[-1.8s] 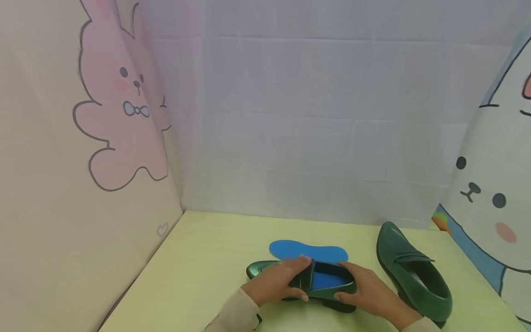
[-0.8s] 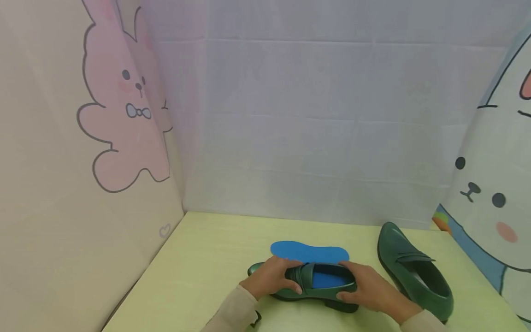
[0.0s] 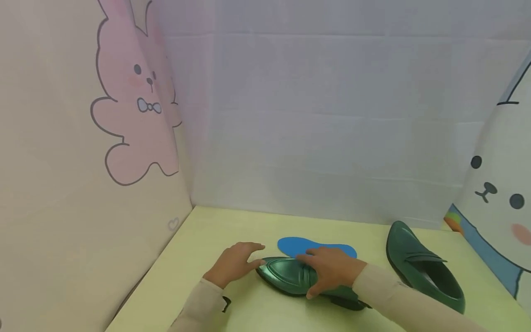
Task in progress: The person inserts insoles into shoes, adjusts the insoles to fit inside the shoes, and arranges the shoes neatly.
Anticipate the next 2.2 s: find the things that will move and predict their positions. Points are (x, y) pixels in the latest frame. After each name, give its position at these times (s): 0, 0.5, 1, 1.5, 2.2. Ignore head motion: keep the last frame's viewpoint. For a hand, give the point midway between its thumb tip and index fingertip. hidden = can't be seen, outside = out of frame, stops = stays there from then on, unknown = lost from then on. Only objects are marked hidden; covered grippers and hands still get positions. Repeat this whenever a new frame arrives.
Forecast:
green loafer: (309, 280) (309, 281) (309, 280) (320, 269) (366, 238)
right hand: (301, 278) (304, 281) (305, 280) (315, 267) (357, 235)

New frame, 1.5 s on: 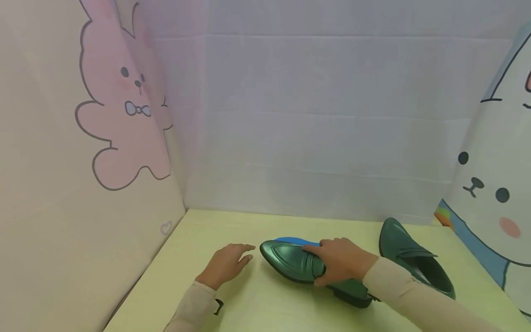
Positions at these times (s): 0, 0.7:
green loafer: (314, 268) (359, 236)
right hand: (309, 267) (350, 234)

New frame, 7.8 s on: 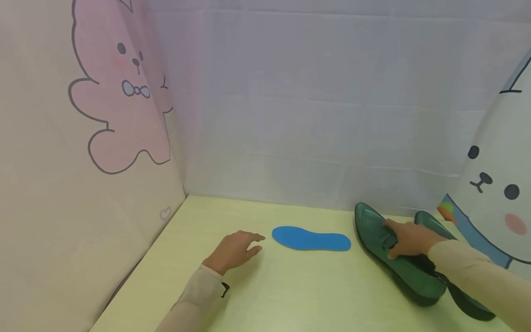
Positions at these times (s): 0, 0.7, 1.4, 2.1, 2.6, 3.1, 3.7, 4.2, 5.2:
green loafer: (397, 256) (367, 253) (324, 264) (312, 275) stops
left hand: (261, 245) (258, 243) (254, 239) (256, 239) (256, 239) (264, 244) (306, 261) (323, 260) (316, 249)
right hand: (384, 239) (358, 246) (322, 258) (310, 269) (309, 271) (330, 266) (344, 275) stops

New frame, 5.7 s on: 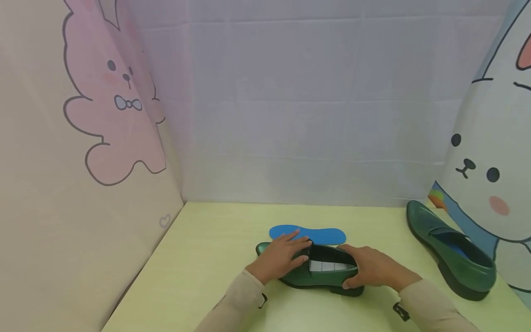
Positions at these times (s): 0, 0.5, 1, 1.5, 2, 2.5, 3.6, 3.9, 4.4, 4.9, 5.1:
blue insole: (309, 234) (309, 234) (309, 234) (309, 234) (309, 234) (303, 235) (304, 233) (307, 229) (317, 220) (333, 220) (339, 226)
right hand: (339, 267) (341, 267) (340, 267) (327, 231) (314, 224) (304, 235) (310, 235) (310, 230) (326, 222) (348, 222) (354, 227)

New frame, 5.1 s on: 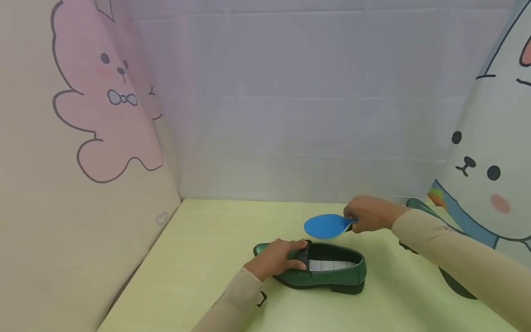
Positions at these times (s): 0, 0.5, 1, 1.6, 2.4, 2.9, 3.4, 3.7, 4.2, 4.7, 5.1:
blue insole: (339, 225) (348, 239) (344, 247) (330, 255) (316, 258) (313, 259) (311, 260) hidden hidden hidden (312, 265)
right hand: (354, 225) (359, 237) (353, 241) (343, 254) (325, 261) (320, 264) (316, 264) (315, 265) (311, 267) stops

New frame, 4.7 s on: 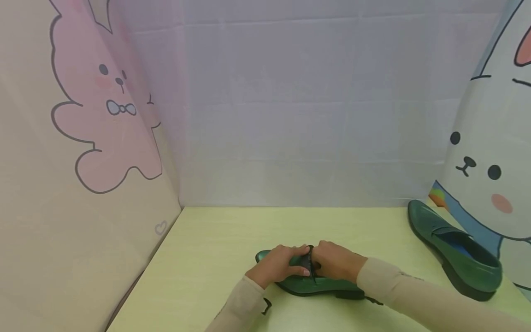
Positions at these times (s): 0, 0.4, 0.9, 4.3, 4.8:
right hand: (312, 272) (311, 272) (312, 272) (331, 276) (326, 274)

